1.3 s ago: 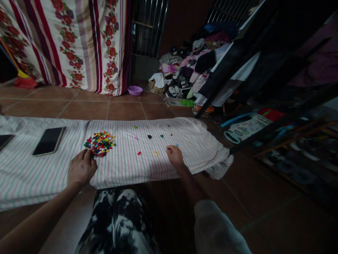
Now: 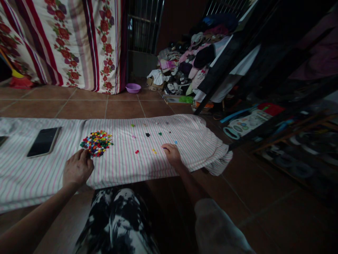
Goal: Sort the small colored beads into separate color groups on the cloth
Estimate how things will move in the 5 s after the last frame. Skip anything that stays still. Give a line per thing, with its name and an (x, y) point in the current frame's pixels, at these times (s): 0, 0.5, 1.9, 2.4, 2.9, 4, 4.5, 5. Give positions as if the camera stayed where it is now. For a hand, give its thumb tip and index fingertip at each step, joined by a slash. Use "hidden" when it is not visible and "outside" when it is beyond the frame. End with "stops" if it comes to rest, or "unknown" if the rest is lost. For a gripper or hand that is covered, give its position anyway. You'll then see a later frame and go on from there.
right hand: (165, 150)/(161, 148) (177, 143)/(175, 140) (153, 153)/(150, 150) (153, 151)/(150, 149) (154, 149)/(150, 147) (135, 138)/(133, 138) (109, 138)/(105, 139) (97, 140)/(98, 140)

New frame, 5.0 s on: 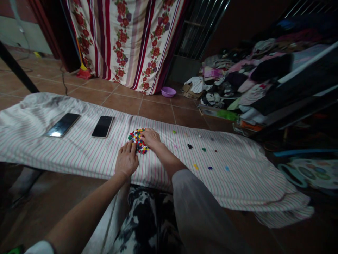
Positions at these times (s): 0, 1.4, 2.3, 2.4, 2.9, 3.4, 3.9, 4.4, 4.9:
green bead: hidden hidden hidden hidden hidden (175, 144) (205, 150) (204, 149) hidden
right hand: (141, 138)/(141, 138) (176, 147)/(172, 145) (155, 145)/(153, 144) (155, 145)/(152, 144) (161, 145)/(156, 144) (178, 146)/(173, 143) (209, 153)/(203, 149) (209, 152)/(203, 147) (165, 142)/(159, 141)

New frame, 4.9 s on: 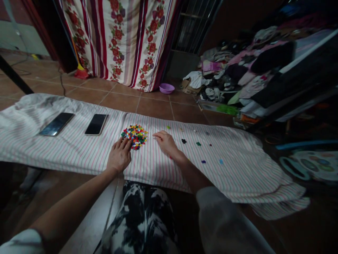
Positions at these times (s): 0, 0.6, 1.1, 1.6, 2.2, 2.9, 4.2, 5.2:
brown bead: hidden hidden hidden hidden hidden (203, 144) (210, 147) hidden
left hand: (128, 151)/(131, 142) (124, 148)/(126, 139) (124, 147)/(125, 139) (123, 147)/(125, 140) (125, 149)/(126, 142) (125, 150)/(126, 143) (126, 150)/(126, 142) (124, 148)/(125, 147)
right hand: (158, 138)/(152, 137) (128, 140)/(126, 142) (125, 136)/(124, 138) (125, 136)/(125, 135) (132, 139)/(130, 138) (206, 147)/(201, 144) (213, 147)/(208, 146) (142, 147)/(138, 148)

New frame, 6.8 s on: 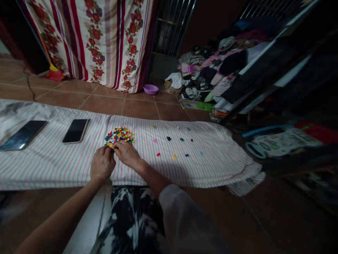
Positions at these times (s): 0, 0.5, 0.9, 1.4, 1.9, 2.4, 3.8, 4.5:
left hand: (112, 153)/(113, 149) (113, 154)/(113, 150) (113, 155)/(114, 150) (113, 155)/(114, 150) (113, 155)/(114, 151) (113, 154)/(112, 150) (108, 146)/(109, 142) (115, 147)/(114, 141)
right hand: (116, 149)/(112, 149) (149, 147)/(144, 145) (194, 144)/(190, 141) (196, 142)/(192, 140) (198, 142)/(193, 139) (154, 153)/(149, 150) (132, 143)/(128, 139) (131, 140)/(129, 138)

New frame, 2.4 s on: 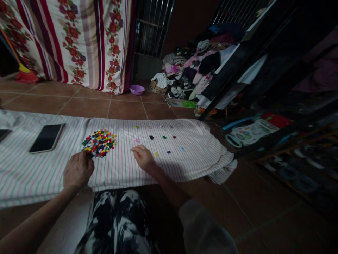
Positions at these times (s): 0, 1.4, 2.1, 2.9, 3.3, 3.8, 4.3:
white bead: hidden hidden (110, 139) (163, 125) (163, 126) (163, 126) hidden
left hand: (90, 158)/(91, 154) (85, 150)/(87, 146) (93, 151)/(94, 144) unknown
right hand: (136, 152)/(130, 150) (113, 144)/(108, 141) (112, 141)/(109, 140) (165, 127)/(164, 127) (166, 127)/(164, 128) (166, 126)/(164, 125) (132, 133)/(127, 131)

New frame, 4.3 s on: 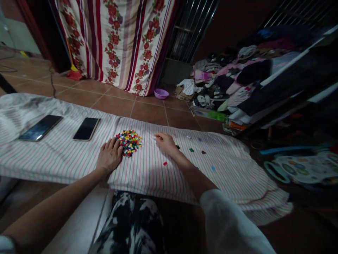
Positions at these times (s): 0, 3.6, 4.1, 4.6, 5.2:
right hand: (158, 139)/(154, 136) (186, 139)/(181, 136) (147, 145)/(142, 144) (142, 142)/(140, 141) (142, 142)/(142, 142)

